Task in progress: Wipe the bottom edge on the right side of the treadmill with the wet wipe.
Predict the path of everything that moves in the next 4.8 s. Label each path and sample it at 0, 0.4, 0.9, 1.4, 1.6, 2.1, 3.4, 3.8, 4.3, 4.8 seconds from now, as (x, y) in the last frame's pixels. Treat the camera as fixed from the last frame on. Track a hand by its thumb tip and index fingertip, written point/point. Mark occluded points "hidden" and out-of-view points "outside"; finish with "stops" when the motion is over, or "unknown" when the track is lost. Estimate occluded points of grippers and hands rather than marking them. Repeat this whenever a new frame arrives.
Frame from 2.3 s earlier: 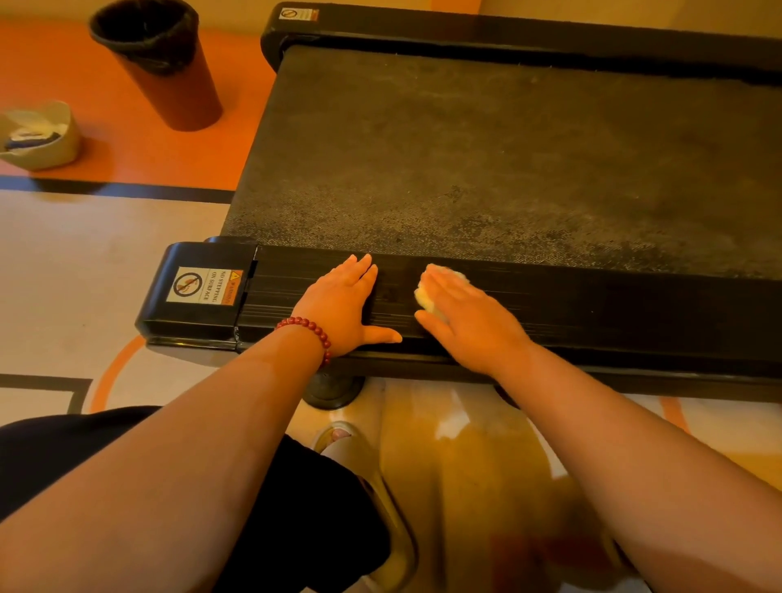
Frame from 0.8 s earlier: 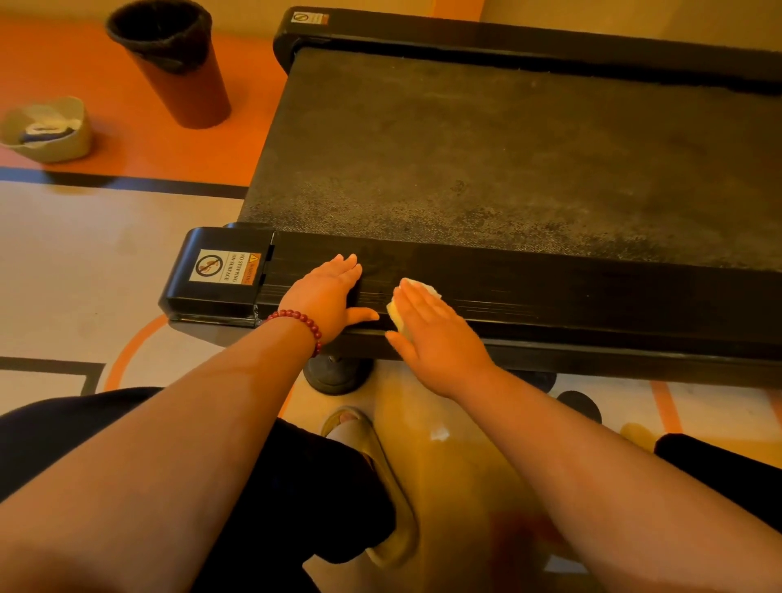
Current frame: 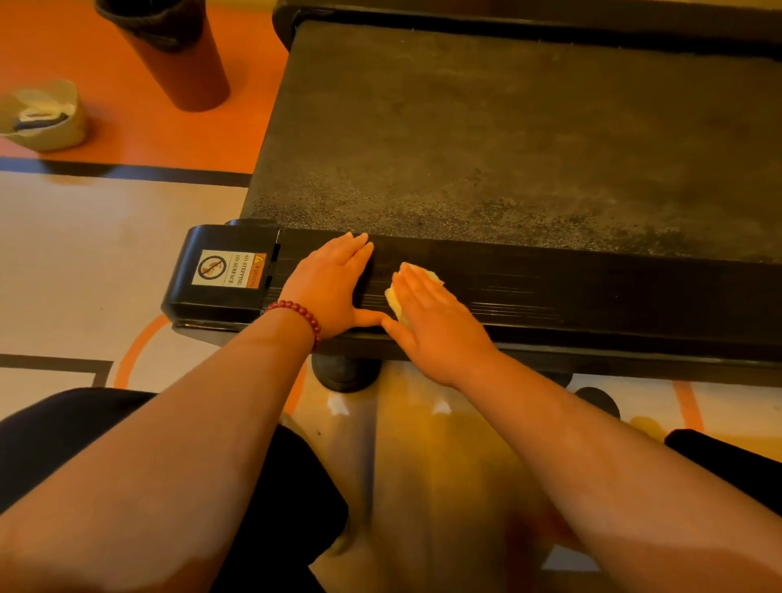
folded white wet wipe: (407, 290) (403, 278) (430, 263) (444, 249) (413, 261) (443, 288) (418, 303) (412, 303) (394, 298) (355, 296)
left hand: (395, 314)/(372, 237) (392, 313)/(369, 236) (392, 318)/(369, 236) (392, 318)/(369, 236) (391, 318)/(372, 236) (370, 315)/(355, 243) (328, 313)/(314, 254) (322, 314)/(306, 254) (305, 308)/(283, 251) (308, 291)/(285, 239)
right hand: (385, 317)/(399, 268) (379, 300)/(395, 254) (411, 282)/(426, 241) (414, 259)/(437, 227) (399, 280)/(404, 239) (422, 306)/(438, 262) (386, 326)/(412, 273) (379, 327)/(405, 274) (353, 312)/(390, 266) (320, 320)/(352, 268)

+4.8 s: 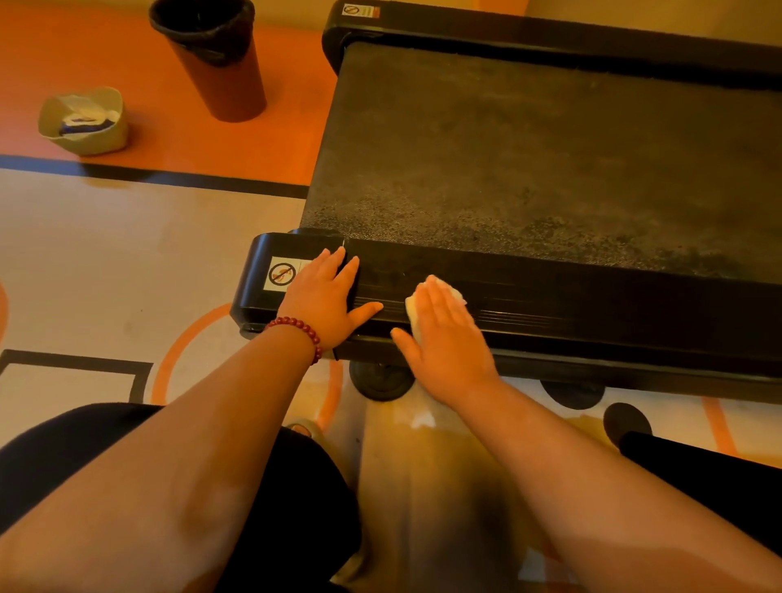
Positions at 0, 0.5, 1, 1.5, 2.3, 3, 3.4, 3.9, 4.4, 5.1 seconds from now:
folded white wet wipe: (428, 306) (423, 295) (462, 281) (461, 266) (448, 262) (423, 265) (404, 267) (406, 260) (393, 259) (358, 274)
left hand: (380, 300)/(356, 249) (381, 296)/(358, 243) (390, 288)/(368, 240) (389, 287)/(369, 240) (354, 286)/(338, 244) (343, 289)/(327, 244) (340, 288)/(325, 246) (322, 281)/(316, 247) stops
right hand: (395, 327)/(422, 279) (398, 319)/(420, 271) (434, 295)/(457, 254) (428, 269)/(456, 241) (416, 267)/(445, 240) (391, 282)/(418, 242) (380, 282)/(402, 244) (379, 269)/(401, 238) (358, 273)/(388, 234) (342, 293)/(350, 254)

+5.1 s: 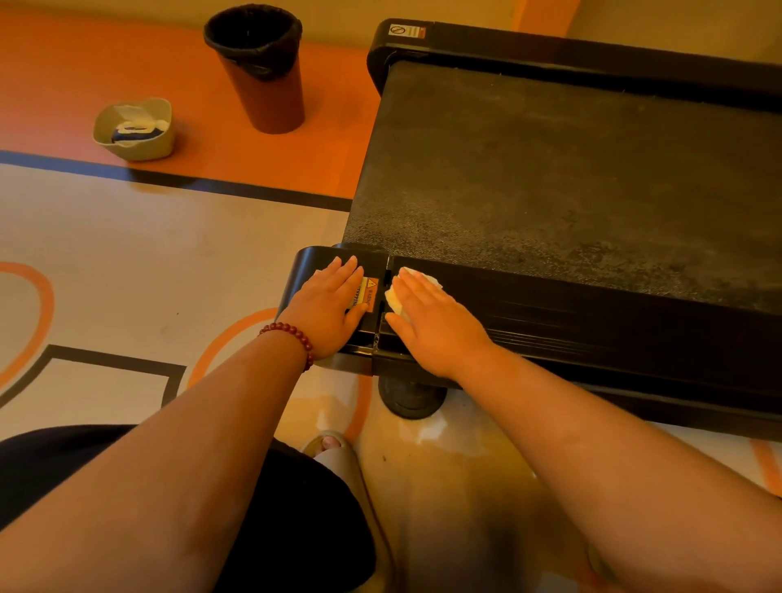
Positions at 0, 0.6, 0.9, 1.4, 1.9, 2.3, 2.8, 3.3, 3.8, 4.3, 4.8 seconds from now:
folded white wet wipe: (406, 292) (431, 311) (413, 334) (436, 345) (451, 347) (475, 358) (495, 361) (489, 368) (551, 371) (610, 380) (661, 382)
left hand: (365, 300)/(360, 261) (359, 320)/(358, 277) (361, 323)/(358, 277) (375, 330)/(385, 298) (386, 334)/(393, 293) (409, 342)/(418, 303) (439, 346)/(444, 300) (466, 348)/(468, 300) (474, 345)/(474, 297) (509, 353)/(514, 307) (537, 353)/(546, 311)
right hand: (390, 312)/(397, 272) (413, 330)/(422, 287) (398, 365)/(401, 315) (434, 396)/(426, 343) (440, 395)/(438, 342) (454, 404)/(462, 352) (453, 387)/(492, 339) (457, 401)/(485, 350) (509, 379)/(564, 356) (568, 366)/(634, 372) (630, 364)/(684, 378)

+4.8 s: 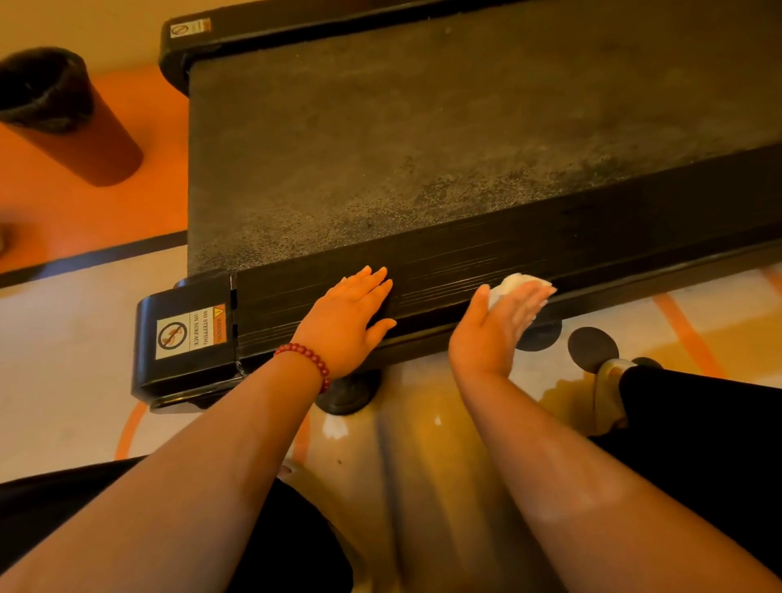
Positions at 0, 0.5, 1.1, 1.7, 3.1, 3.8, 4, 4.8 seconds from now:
folded white wet wipe: (517, 292) (561, 281) (605, 275) (645, 272) outside outside outside outside
left hand: (395, 314)/(393, 268) (436, 306)/(437, 259) (503, 292)/(502, 243) (564, 278)/(565, 230) (715, 235)/(716, 192) (735, 225)/(739, 188) (727, 222)/(734, 192) outside/(775, 176)
right hand: (484, 287)/(536, 279) (528, 277)/(581, 270) (572, 273)/(625, 262) (618, 270)/(659, 262) (757, 239)/outside outside (763, 230)/outside outside

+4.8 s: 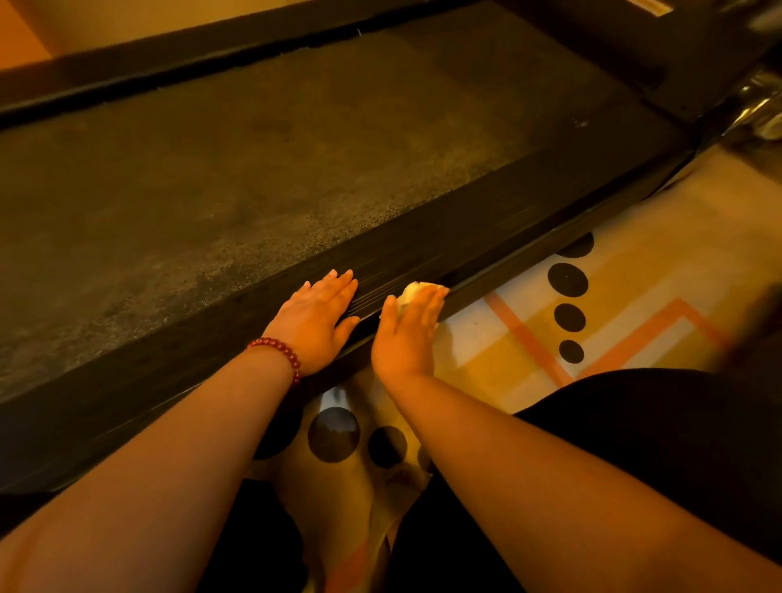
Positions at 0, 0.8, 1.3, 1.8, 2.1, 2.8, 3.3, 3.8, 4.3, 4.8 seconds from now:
folded white wet wipe: (419, 295) (465, 240) (381, 307) (273, 388) (168, 466) outside outside outside outside hidden
left hand: (358, 312)/(356, 271) (397, 285)/(395, 248) (323, 333)/(315, 293) (206, 439)/(198, 406) (38, 577)/(36, 527) outside outside outside outside unknown
right hand: (393, 298)/(433, 284) (456, 243)/(465, 224) (387, 311)/(366, 277) (323, 418)/(267, 388) (247, 490)/(164, 473) outside outside outside outside unknown

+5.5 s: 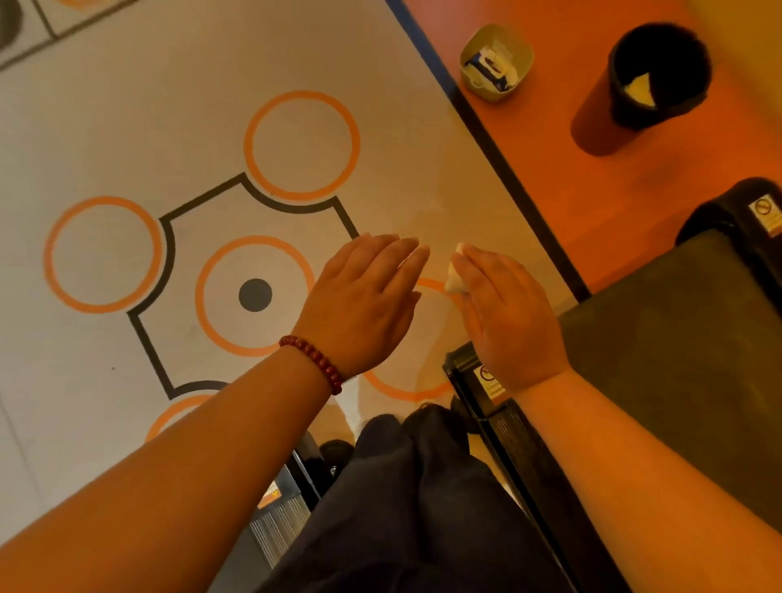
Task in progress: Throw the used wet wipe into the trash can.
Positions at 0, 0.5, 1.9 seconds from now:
folded white wet wipe: (456, 274) (468, 78) outside
left hand: (412, 289)/(415, 247) (410, 72)/(413, 31) outside
right hand: (459, 292)/(462, 252) (478, 106)/(477, 42) outside

